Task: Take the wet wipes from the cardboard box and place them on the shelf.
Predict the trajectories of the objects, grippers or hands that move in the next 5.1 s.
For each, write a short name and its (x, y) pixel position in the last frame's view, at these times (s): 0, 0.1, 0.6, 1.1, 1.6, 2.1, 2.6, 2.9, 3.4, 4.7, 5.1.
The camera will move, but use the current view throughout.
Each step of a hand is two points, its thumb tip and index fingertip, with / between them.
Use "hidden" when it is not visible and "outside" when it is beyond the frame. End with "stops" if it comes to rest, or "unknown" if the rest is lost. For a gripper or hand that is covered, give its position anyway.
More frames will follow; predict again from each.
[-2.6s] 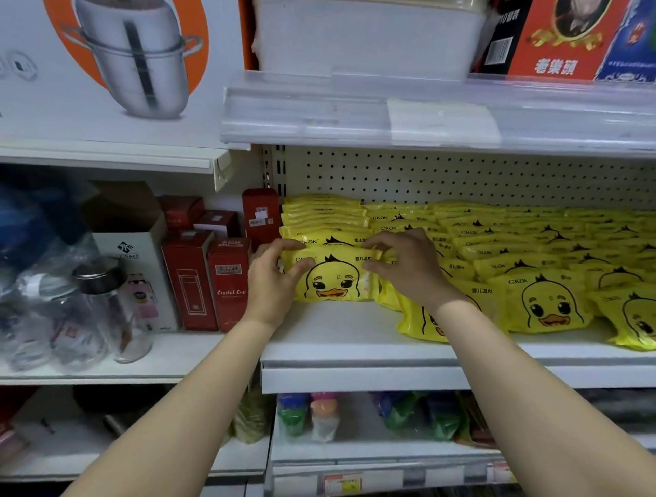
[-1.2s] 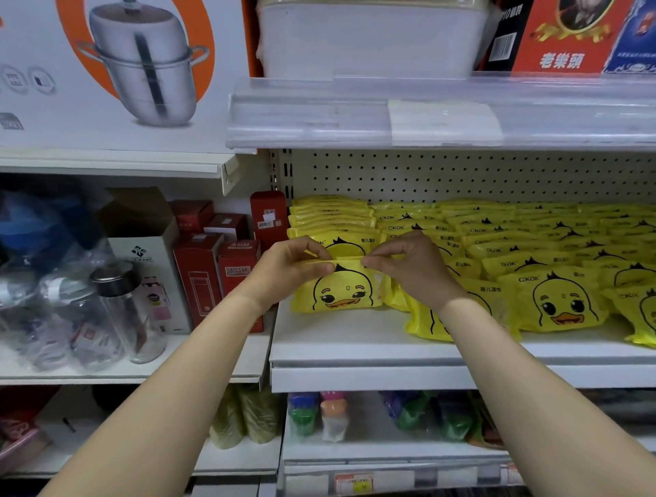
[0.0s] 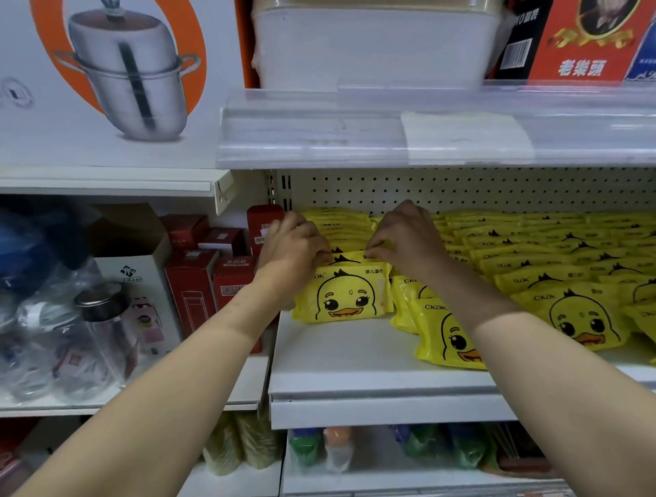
left hand: (331, 252)/(328, 249) (329, 250)/(326, 249) (332, 235)/(330, 235) (329, 242)/(328, 239) (324, 234)/(321, 232) (319, 230)/(317, 226) (322, 234)/(326, 227) (318, 223)/(318, 223) (323, 229)/(323, 227) (319, 215)/(317, 213) (317, 215)/(318, 212)
right hand: (362, 255)/(365, 248) (363, 254)/(367, 249) (365, 240)/(367, 235) (354, 243)/(358, 238) (349, 236)/(350, 226) (350, 226)/(354, 223) (345, 236)/(346, 228) (349, 222)/(350, 219) (339, 226)/(341, 222) (339, 217)/(339, 214) (338, 213)/(338, 206)

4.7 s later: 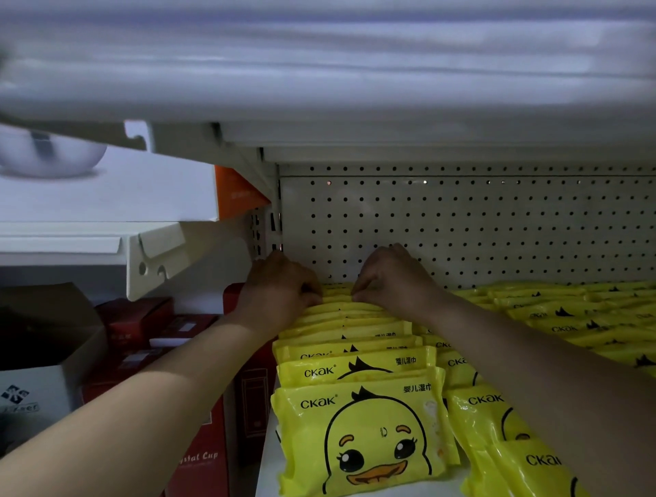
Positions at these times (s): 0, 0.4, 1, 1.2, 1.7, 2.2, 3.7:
yellow duck wet wipes pack: (365, 436) (365, 436) (365, 436) (365, 436) (365, 436) (365, 436) (365, 420)
left hand: (322, 294)/(319, 291) (318, 293)/(320, 289) (314, 286)/(321, 284) (314, 282)/(319, 282) (318, 284)/(332, 285) (332, 292)/(340, 287) outside/(331, 311)
right hand: (348, 295)/(349, 291) (347, 289)/(346, 281) (348, 280)/(348, 275) (346, 277)/(348, 274) (342, 280)/(341, 277) (344, 292)/(342, 287) (387, 488)/(364, 324)

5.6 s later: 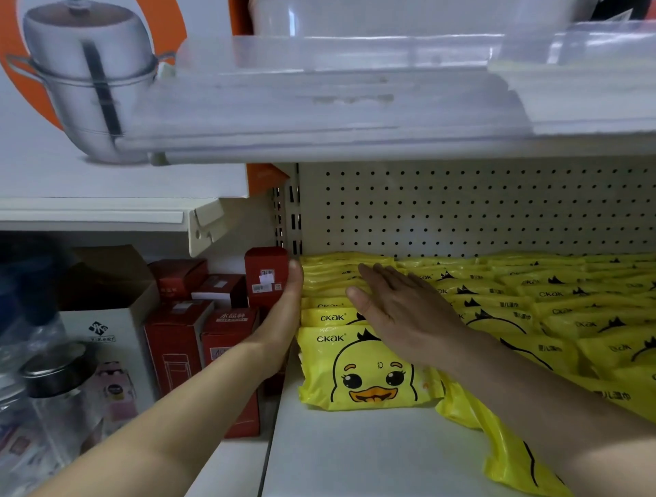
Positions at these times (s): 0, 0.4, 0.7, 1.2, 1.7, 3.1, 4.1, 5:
yellow duck wet wipes pack: (538, 451) (538, 451) (538, 451) (538, 451) (538, 451) (500, 352) (480, 334) (489, 339)
left hand: (286, 252)/(315, 267) (294, 254)/(320, 274) (289, 247)/(317, 273) (301, 240)/(324, 263) (385, 240)/(336, 235) (500, 401)/(461, 271) (476, 379)/(445, 268) (499, 380)/(458, 263)
right hand: (356, 291)/(360, 262) (358, 292)/(360, 262) (357, 289)/(359, 263) (373, 286)/(375, 260) (546, 336)/(542, 282) (522, 395)/(486, 278) (511, 379)/(472, 270) (513, 384)/(477, 269)

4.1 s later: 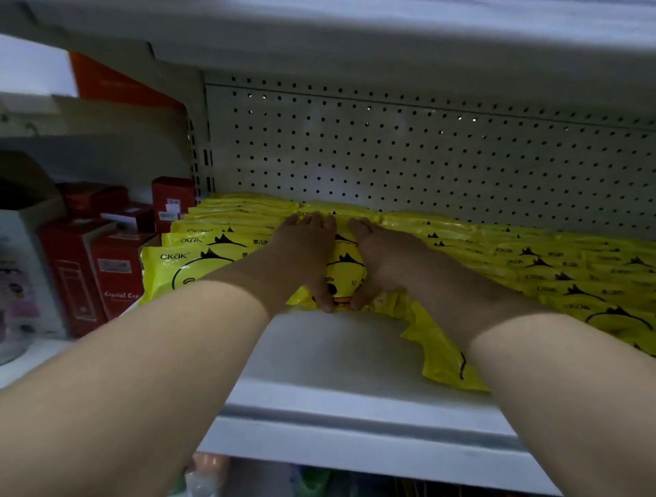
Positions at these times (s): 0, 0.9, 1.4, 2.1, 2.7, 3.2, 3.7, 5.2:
yellow duck wet wipes pack: (343, 274) (343, 275) (345, 282) (343, 287) (340, 291) (335, 282) (337, 282) (333, 287)
left hand: (328, 311)/(332, 214) (339, 310)/(336, 207) (335, 259)/(332, 234) (338, 255)/(333, 252) (329, 264)/(324, 265) (331, 276)/(321, 235) (311, 318)/(324, 232) (329, 234)/(330, 233)
right hand: (353, 312)/(352, 216) (345, 313)/(351, 214) (375, 259)/(378, 239) (371, 263)/(375, 261) (372, 267)/(374, 266) (358, 266)/(368, 251) (346, 301)/(370, 230) (359, 238)/(363, 239)

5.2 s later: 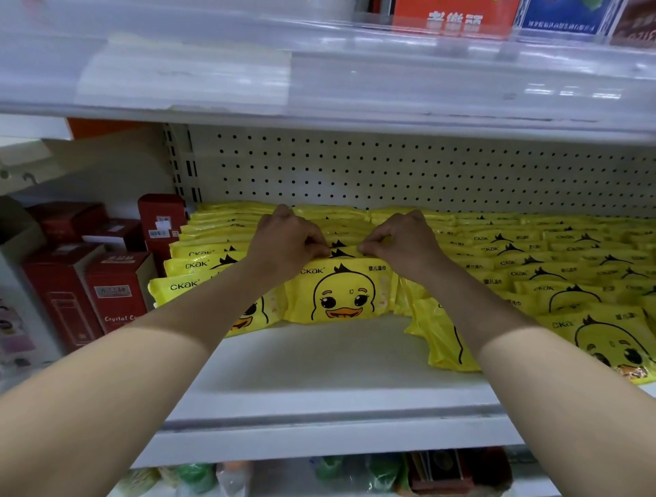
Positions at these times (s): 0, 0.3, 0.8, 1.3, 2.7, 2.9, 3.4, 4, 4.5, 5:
left hand: (329, 243)/(329, 240) (328, 242)/(327, 245) (328, 245)/(333, 232) (328, 231)/(330, 218) (329, 223)/(328, 217) (327, 221)/(325, 218) (324, 208)/(324, 202) (324, 213)/(318, 212) (313, 218)/(311, 213) (316, 207)/(315, 202)
right hand: (357, 243)/(360, 243) (358, 242)/(363, 243) (354, 237)/(357, 231) (354, 226)/(356, 219) (347, 222)/(352, 217) (347, 222)/(353, 220) (347, 213)/(352, 211) (338, 214)/(348, 217) (338, 215)/(351, 219) (346, 203)/(351, 203)

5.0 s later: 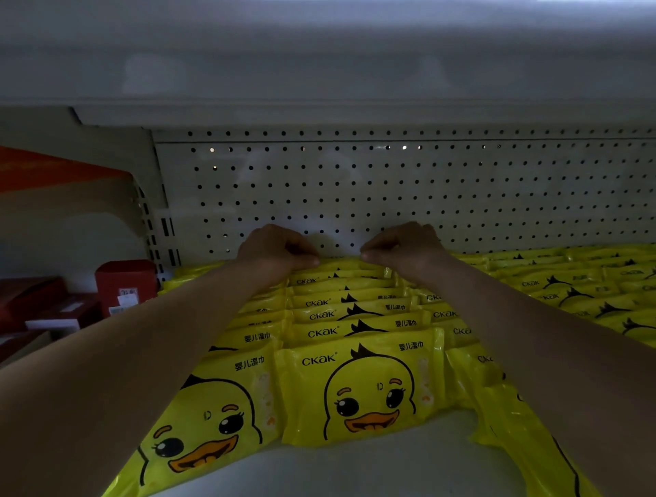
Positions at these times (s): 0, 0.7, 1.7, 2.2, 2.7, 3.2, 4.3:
yellow duck wet wipes pack: (197, 420) (197, 420) (197, 420) (197, 420) (197, 420) (197, 420) (198, 403)
left hand: (319, 260)/(318, 255) (328, 260)/(326, 257) (325, 252)/(319, 240) (314, 427)/(329, 291) (330, 433)/(339, 287) (336, 438)/(327, 277) (157, 474)/(195, 291)
right hand: (356, 253)/(362, 252) (354, 259)/(364, 264) (356, 244)/(360, 245) (354, 383)/(350, 292) (360, 413)/(369, 286) (342, 422)/(360, 287) (181, 452)/(221, 307)

